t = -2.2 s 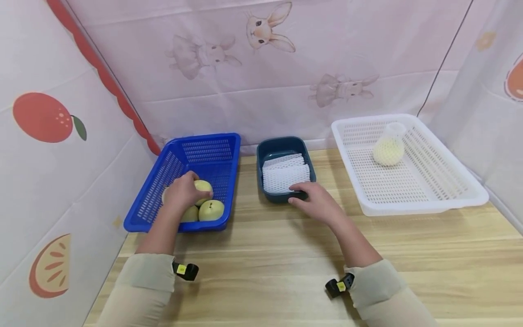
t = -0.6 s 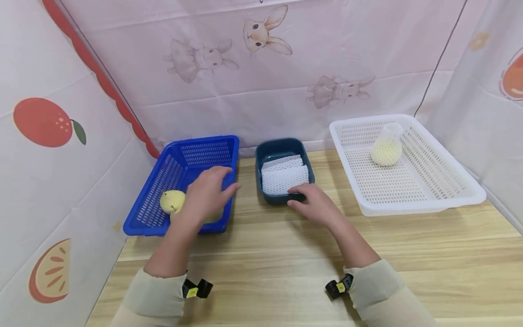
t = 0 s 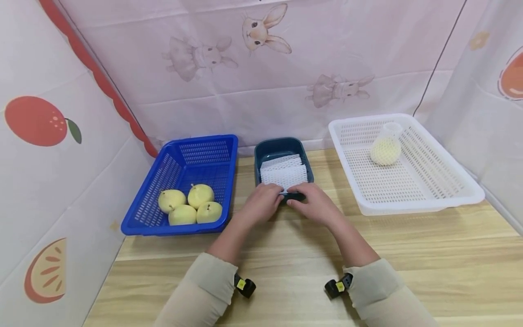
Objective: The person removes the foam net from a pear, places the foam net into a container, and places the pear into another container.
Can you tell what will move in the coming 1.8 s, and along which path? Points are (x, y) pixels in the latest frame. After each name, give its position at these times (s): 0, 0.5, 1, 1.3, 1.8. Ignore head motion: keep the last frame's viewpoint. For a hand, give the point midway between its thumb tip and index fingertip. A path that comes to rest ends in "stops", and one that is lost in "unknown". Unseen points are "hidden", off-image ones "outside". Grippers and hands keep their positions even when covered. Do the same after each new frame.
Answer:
right hand: (284, 196) (283, 196) (288, 176) (301, 150) (342, 130)

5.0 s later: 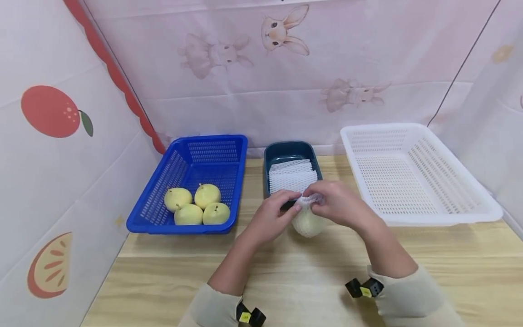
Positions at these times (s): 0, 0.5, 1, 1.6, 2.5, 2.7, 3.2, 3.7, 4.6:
left hand: (299, 200) (295, 210) (295, 209) (298, 207) (300, 210) (300, 210) (296, 215) (297, 211) (299, 207)

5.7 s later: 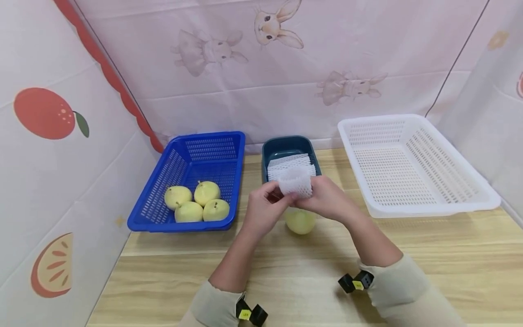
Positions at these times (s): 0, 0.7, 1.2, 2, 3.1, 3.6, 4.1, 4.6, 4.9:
white foam net: (295, 183) (279, 173) (282, 178) (289, 150) (285, 149) (283, 152) (284, 157) (284, 154) (286, 153)
left hand: (290, 192) (273, 174) (265, 171) (268, 173) (285, 192) (286, 193) (285, 194) (294, 196) (303, 208)
right hand: (286, 197) (287, 180) (285, 170) (301, 152) (298, 141) (291, 147) (287, 159) (288, 149) (292, 156)

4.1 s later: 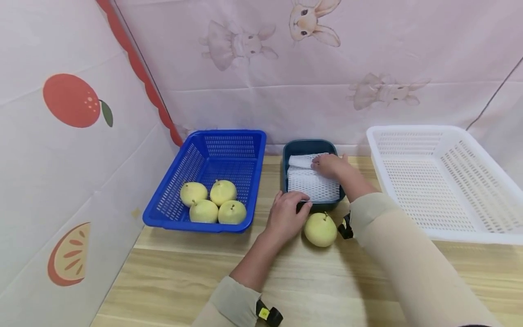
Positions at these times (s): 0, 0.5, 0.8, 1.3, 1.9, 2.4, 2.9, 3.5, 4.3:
yellow pear: (320, 230) (320, 230) (322, 231) (320, 228) (308, 216) (308, 216) (312, 201) (311, 196) (254, 171)
left hand: (306, 200) (316, 205) (326, 218) (321, 213) (307, 197) (306, 195) (311, 187) (308, 184) (257, 166)
right hand: (308, 163) (312, 153) (317, 161) (322, 185) (309, 204) (301, 210) (308, 199) (311, 192) (268, 193)

